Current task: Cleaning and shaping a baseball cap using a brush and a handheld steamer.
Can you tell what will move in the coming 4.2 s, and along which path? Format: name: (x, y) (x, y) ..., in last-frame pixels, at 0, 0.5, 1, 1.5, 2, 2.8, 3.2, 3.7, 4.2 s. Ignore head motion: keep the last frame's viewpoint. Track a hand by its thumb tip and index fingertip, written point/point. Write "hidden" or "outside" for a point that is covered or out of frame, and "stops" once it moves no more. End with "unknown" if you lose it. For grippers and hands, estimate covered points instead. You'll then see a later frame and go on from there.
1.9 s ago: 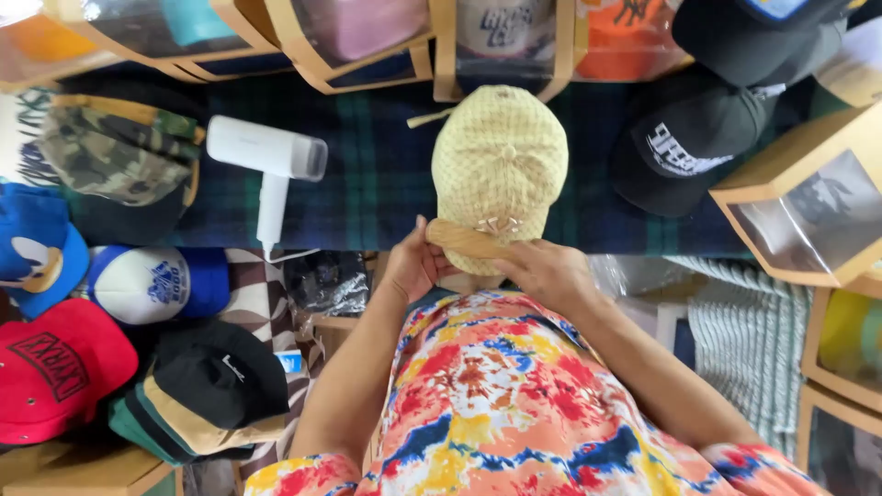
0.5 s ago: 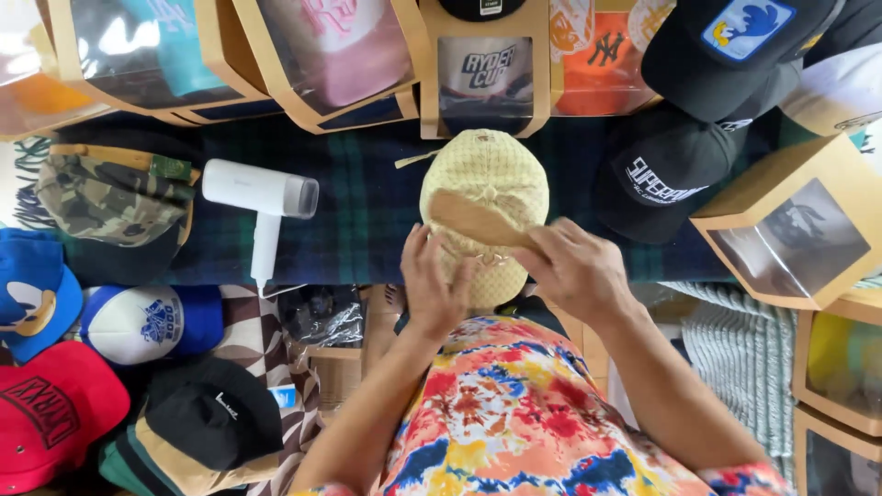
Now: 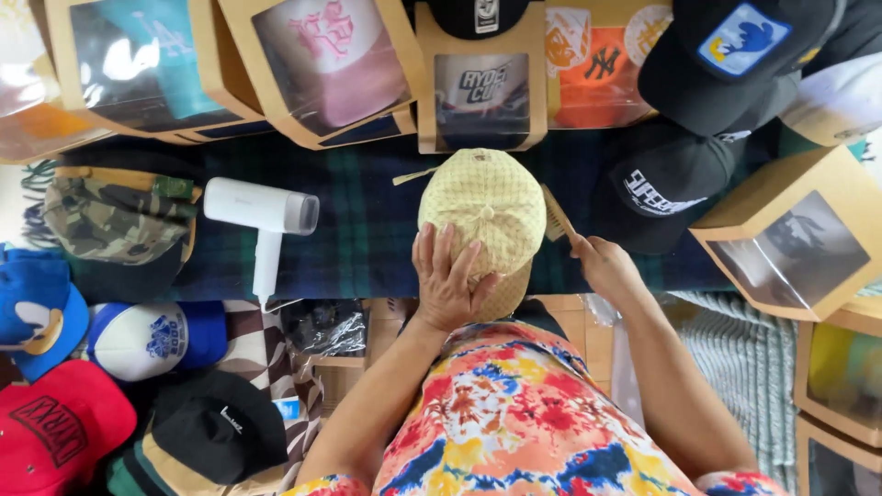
wooden brush: (560, 218) (556, 228) (476, 212) (446, 157) (400, 207) (464, 152) (420, 193) (465, 204) (554, 219)
left hand: (499, 276)/(477, 238) (494, 277)/(475, 239) (488, 248)/(468, 209) (427, 185)/(426, 153) (384, 232)/(377, 210) (449, 174)/(443, 157) (456, 234)/(442, 242) (478, 276)/(440, 235) (443, 279)/(440, 271)
right hand: (572, 236)/(574, 261) (565, 234)/(576, 256) (487, 270)/(495, 245) (492, 261)/(497, 233) (495, 259)/(496, 232) (509, 259)/(509, 239) (462, 294)/(462, 248) (503, 241)/(492, 203) (566, 236)/(563, 227)

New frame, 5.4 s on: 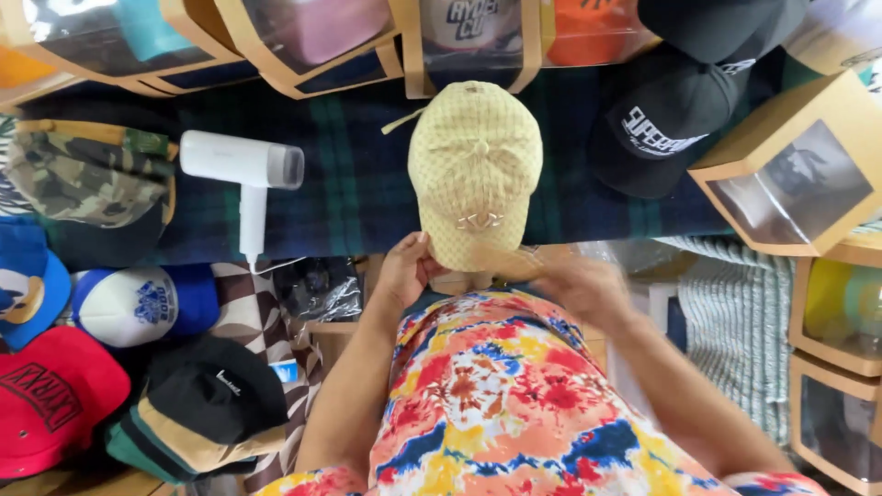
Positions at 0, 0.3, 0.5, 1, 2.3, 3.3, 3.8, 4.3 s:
wooden brush: (507, 262) (604, 205) (494, 203) (570, 153) (428, 121) (459, 139) (403, 188) (441, 194)
left hand: (426, 235)/(433, 237) (429, 233)/(436, 237) (427, 235)/(435, 239) (427, 236)/(435, 239) (435, 166)/(435, 185) (451, 172)/(435, 193) (405, 221)/(412, 234) (436, 225)/(420, 232)
right hand: (540, 282)/(539, 269) (618, 239)/(625, 230) (525, 233)/(529, 227) (580, 181)/(580, 190) (484, 221)/(485, 191) (510, 147)/(520, 123) (511, 144)/(522, 104) (512, 148)/(520, 110)

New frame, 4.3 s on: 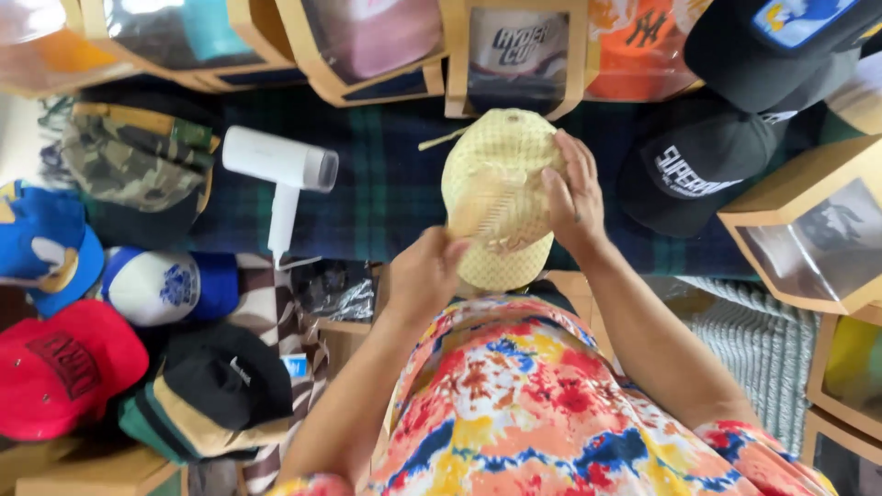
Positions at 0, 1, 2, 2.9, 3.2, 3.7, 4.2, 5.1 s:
wooden brush: (475, 214) (610, 173) (595, 147) stops
white handheld steamer: (281, 168) (279, 165) (414, 129) (313, 339) (275, 338) (358, 155) (452, 60) (565, 95)
left hand: (465, 242)/(448, 247) (336, 199)/(299, 181) (419, 156)/(406, 163) (354, 351)/(364, 363) (343, 352)/(347, 353) (379, 220)/(352, 237) (453, 117)/(426, 100) (517, 133)/(513, 102)
right hand: (548, 175)/(559, 138) (588, 198)/(613, 188) (499, 202)/(556, 145) (442, 342)/(457, 313) (430, 329)/(434, 331) (414, 302)/(419, 305) (414, 273)/(402, 275) (534, 215)/(550, 199)

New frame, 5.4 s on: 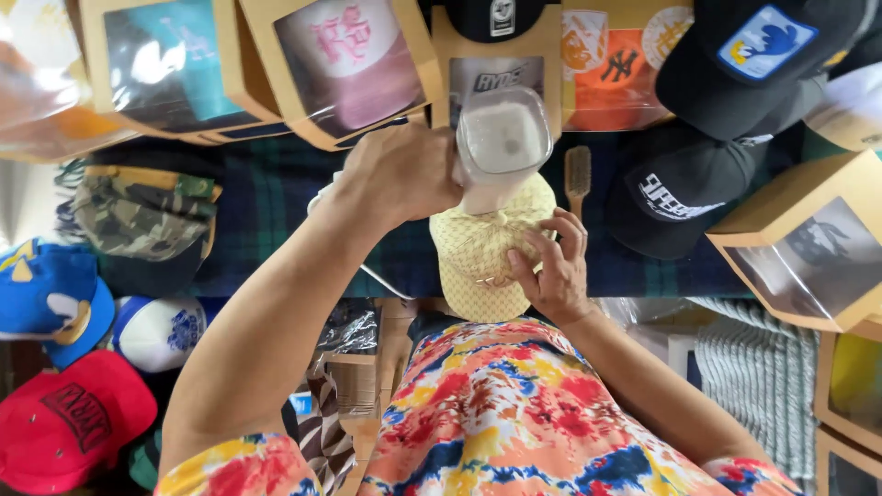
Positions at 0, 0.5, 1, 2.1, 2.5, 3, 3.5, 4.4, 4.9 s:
white handheld steamer: (499, 146) (489, 139) (429, 151) (383, 228) (401, 189) (419, 116) (429, 256) (514, 123) (550, 93)
left hand: (446, 181)/(438, 166) (446, 172)/(431, 169) (417, 196)/(393, 180) (397, 251)/(394, 260) (389, 216)/(387, 233) (413, 168)/(396, 156) (435, 325)/(461, 297) (504, 252)/(461, 212) (498, 219)/(468, 203)
right hand: (510, 252)/(527, 234) (510, 250)/(527, 231) (526, 206)/(530, 177) (523, 203)/(533, 167) (517, 207)/(522, 176) (510, 223)/(510, 198) (472, 341)/(471, 290) (535, 176)/(546, 132) (571, 116)/(578, 118)

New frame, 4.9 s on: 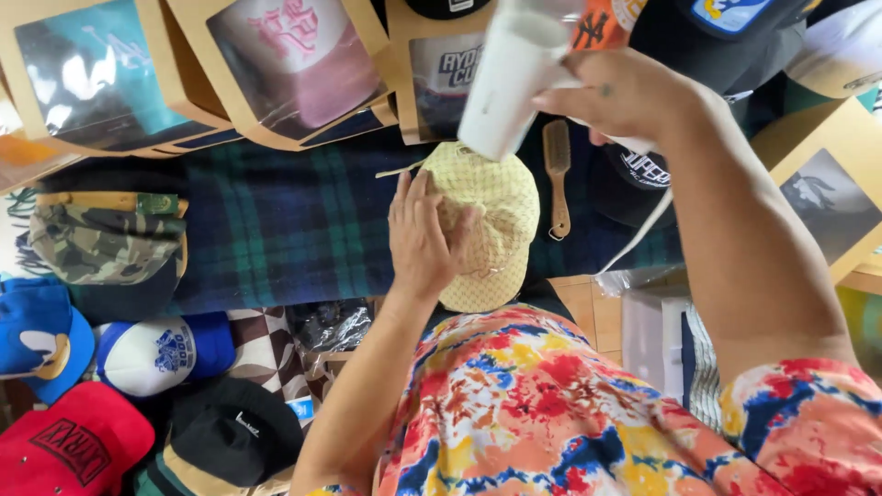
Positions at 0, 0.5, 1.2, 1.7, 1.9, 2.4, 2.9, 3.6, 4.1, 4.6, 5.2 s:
white handheld steamer: (517, 76) (542, 165) (596, 190) (610, 211) (593, 133) (575, 113) (601, 167) (537, 152) (596, 127) (593, 215) (370, 289)
left hand: (475, 214)/(443, 199) (469, 165)/(460, 140) (467, 157)/(456, 137) (463, 160)/(449, 138) (463, 157)/(448, 139) (456, 156)/(447, 140) (457, 154)/(453, 144) (433, 143)/(422, 134) (454, 218)/(431, 177) (445, 212)/(428, 179) (408, 354)/(382, 300)
right hand: (541, 100)/(550, 99) (551, 212)/(593, 201) (598, 210)/(591, 220) (612, 237)/(610, 246) (607, 168)/(611, 168) (592, 133)/(608, 165) (588, 215)/(611, 232) (537, 216)/(576, 185) (601, 154)/(615, 179) (576, 258)/(592, 263) (490, 216)/(482, 200)

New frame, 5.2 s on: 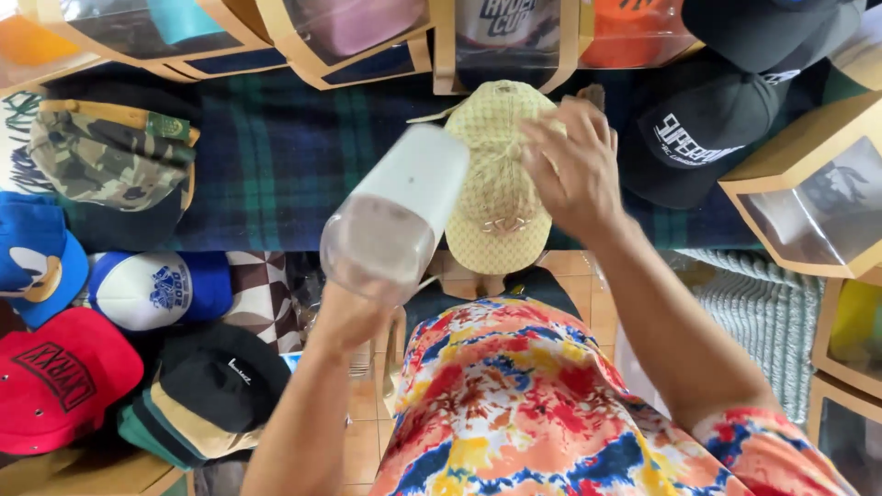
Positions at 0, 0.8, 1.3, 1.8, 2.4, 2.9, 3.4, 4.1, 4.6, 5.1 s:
white handheld steamer: (395, 214) (428, 266) (432, 266) (487, 221) (385, 183) (381, 167) (459, 35) (497, 32) (423, 105) (676, 147)
left hand: (430, 284)/(406, 229) (402, 257)/(407, 250) (427, 270)/(407, 261) (460, 254)/(443, 242) (403, 213)/(386, 215) (386, 211)/(377, 215) (451, 83)/(423, 85) (487, 91)/(442, 79) (423, 152)/(396, 137) (615, 249)/(602, 170)
right hand: (530, 147)/(521, 129) (524, 114)/(514, 88) (521, 112)/(514, 87) (522, 116)/(513, 88) (522, 113)/(520, 82) (525, 112)/(520, 77) (540, 112)/(534, 89) (548, 108)/(543, 93) (552, 106)/(540, 92) (597, 193)/(592, 180)

